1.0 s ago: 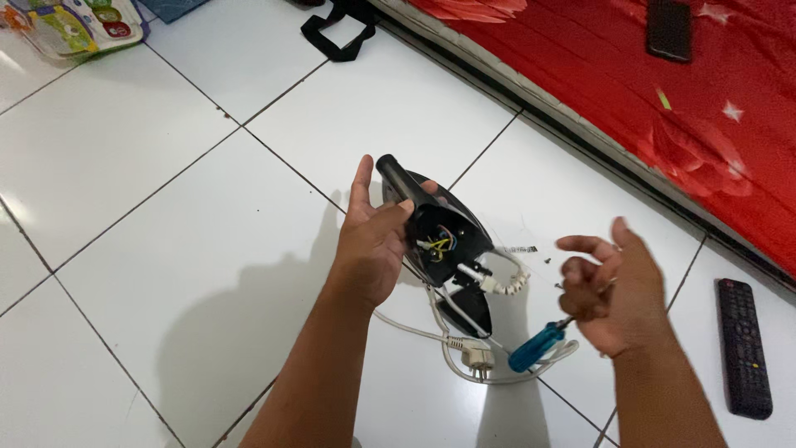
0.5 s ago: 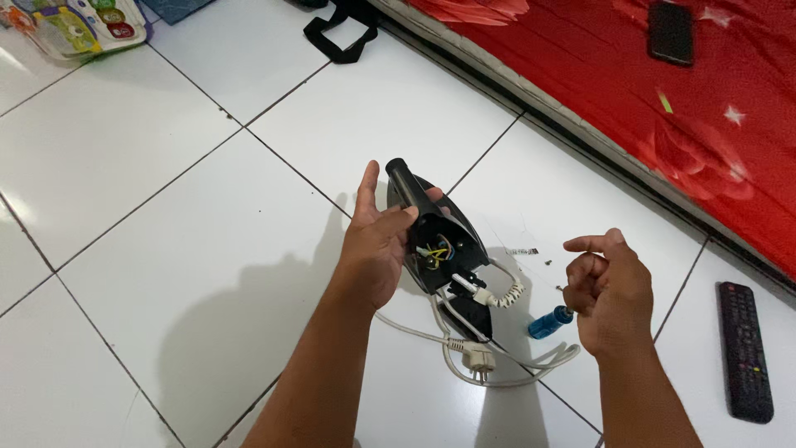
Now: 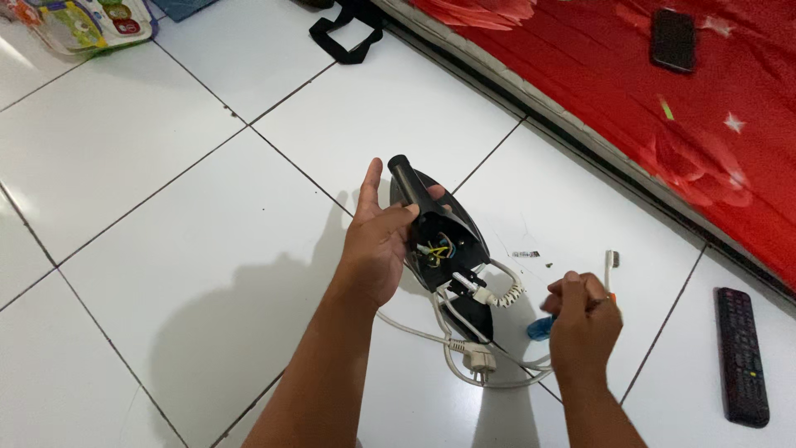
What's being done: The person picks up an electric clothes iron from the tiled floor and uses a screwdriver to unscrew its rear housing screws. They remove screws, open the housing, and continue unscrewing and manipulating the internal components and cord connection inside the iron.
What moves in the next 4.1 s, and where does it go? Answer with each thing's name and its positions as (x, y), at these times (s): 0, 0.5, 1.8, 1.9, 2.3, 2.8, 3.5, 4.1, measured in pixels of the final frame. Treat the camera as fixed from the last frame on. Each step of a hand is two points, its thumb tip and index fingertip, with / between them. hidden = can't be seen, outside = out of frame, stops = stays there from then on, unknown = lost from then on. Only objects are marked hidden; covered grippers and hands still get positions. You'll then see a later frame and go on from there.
black electric clothes iron with white cord: (438, 234) (443, 231) (435, 247) (433, 245) (419, 240) (396, 234) (379, 233) (314, 235)
blue-handled screwdriver: (562, 319) (574, 280) (506, 246) (506, 248) (484, 251) (505, 240) (511, 227) (444, 228)
left hand: (411, 208)/(375, 167) (408, 198)/(385, 164) (383, 225)/(416, 232) (384, 229)/(434, 235) (374, 232)/(431, 226) (356, 226)/(417, 218) (336, 215)/(401, 212) (277, 223)/(339, 220)
right hand: (574, 280)/(554, 297) (561, 249)/(540, 266) (463, 232)/(478, 230) (462, 233)/(477, 233) (439, 236)/(457, 235) (511, 222)/(522, 195) (499, 237)/(480, 210) (454, 209)/(414, 228)

